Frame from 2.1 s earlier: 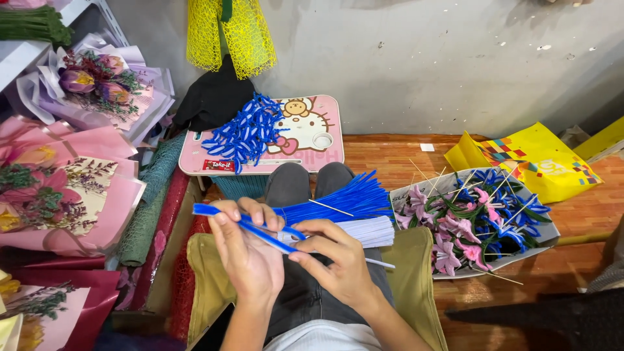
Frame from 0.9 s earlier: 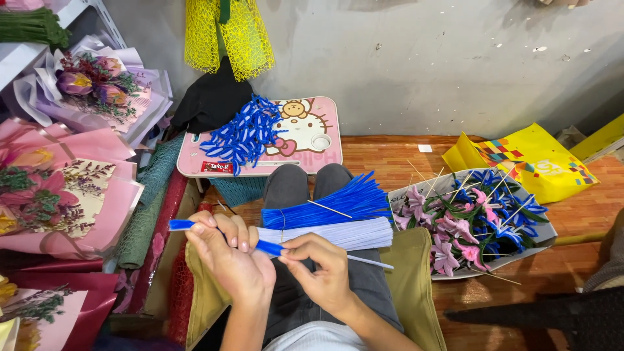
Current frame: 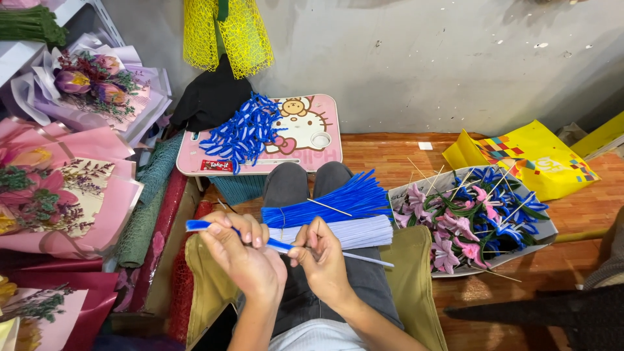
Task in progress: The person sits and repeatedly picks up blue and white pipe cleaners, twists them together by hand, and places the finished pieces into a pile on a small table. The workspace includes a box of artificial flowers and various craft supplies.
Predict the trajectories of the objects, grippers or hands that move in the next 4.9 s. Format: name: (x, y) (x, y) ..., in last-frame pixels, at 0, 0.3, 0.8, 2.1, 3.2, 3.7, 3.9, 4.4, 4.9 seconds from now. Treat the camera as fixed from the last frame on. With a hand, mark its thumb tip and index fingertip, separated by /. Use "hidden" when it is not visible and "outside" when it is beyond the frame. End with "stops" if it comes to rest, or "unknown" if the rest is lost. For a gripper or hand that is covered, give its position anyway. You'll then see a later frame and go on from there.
folded blue and white pipe cleaner bunch: (241, 235) (264, 225) (293, 235) (319, 209) (313, 222) (307, 226) (306, 227) (314, 213) (313, 212)
left hand: (214, 223)/(230, 228) (247, 192)/(262, 192) (285, 199)/(298, 193) (322, 213)/(338, 208) (319, 217)/(329, 222) (317, 221)/(325, 226) (318, 221)/(324, 229) (316, 212)/(321, 207) (320, 209)/(329, 208)
right hand: (287, 248)/(313, 247) (306, 235)/(298, 231) (306, 246)/(292, 251) (319, 225)/(320, 228) (327, 222)/(329, 211) (330, 219)/(334, 215) (334, 218)/(333, 221) (324, 222)/(330, 207) (328, 220)/(330, 217)

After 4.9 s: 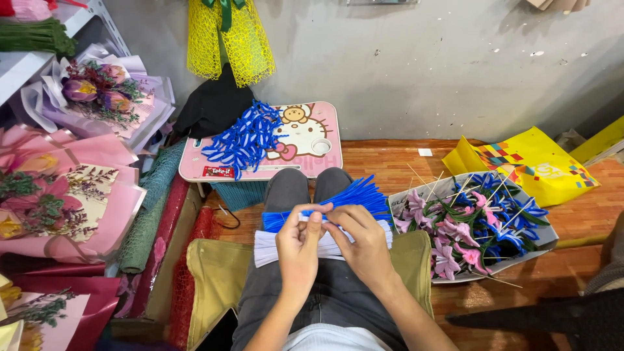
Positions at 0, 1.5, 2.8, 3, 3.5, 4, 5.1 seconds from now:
folded blue and white pipe cleaner bunch: (312, 215) (318, 222) (315, 212) (310, 212) (307, 214) (301, 215) (304, 225)
left hand: (319, 212)/(327, 212) (312, 212)/(329, 218) (324, 216)/(322, 209) (316, 213)/(317, 209) (316, 214)/(324, 209) (303, 212)/(313, 210) (302, 220)/(301, 214)
right hand: (327, 223)/(328, 221) (332, 220)/(326, 217) (332, 218)/(330, 215) (329, 218)/(327, 215) (322, 219)/(320, 219) (317, 220)/(314, 217) (375, 202)/(375, 205)

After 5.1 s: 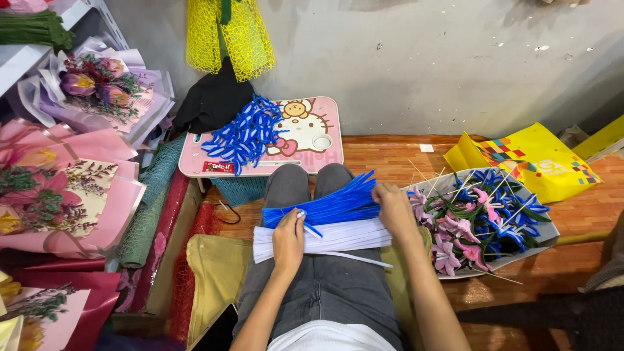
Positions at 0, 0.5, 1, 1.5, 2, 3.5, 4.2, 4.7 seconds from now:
folded blue and white pipe cleaner bunch: (305, 221) (289, 205) (281, 198) (288, 199) (299, 204) (274, 203) (201, 211) (200, 213)
single blue pipe cleaner: hidden (380, 147) (304, 204) (302, 225) (304, 208) (316, 205) (268, 225) (264, 231)
left hand: (304, 216)/(302, 210) (285, 201)/(292, 196) (272, 201)/(276, 189) (280, 200)/(286, 192) (298, 198)/(307, 189) (287, 205)/(299, 216) (196, 209)/(222, 203) (198, 209)/(222, 206)
right hand: (376, 198)/(377, 201) (391, 189)/(392, 175) (308, 249)/(319, 245) (307, 245)/(331, 235) (303, 241)/(318, 238) (358, 209)/(345, 204) (298, 252)/(301, 246) (294, 256)/(297, 254)

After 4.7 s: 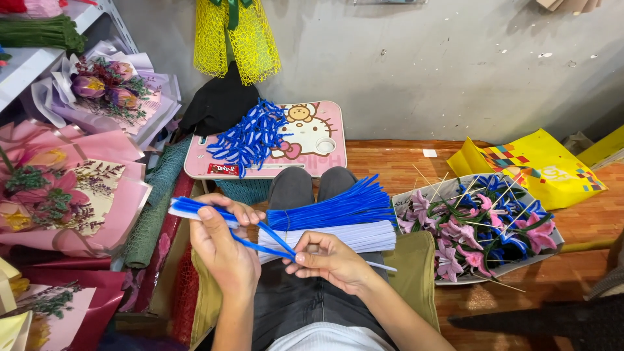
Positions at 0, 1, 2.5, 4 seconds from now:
folded blue and white pipe cleaner bunch: (205, 213) (208, 198) (310, 215) (298, 276)
single blue pipe cleaner: (267, 232) (262, 216) (360, 256) (331, 262)
left hand: (203, 209)/(227, 206) (202, 189)/(224, 195) (330, 220)/(336, 223) (309, 272)/(322, 287)
right hand: (296, 258)/(299, 256) (317, 234)/(313, 237) (347, 239)/(339, 235) (316, 274)/(319, 264)

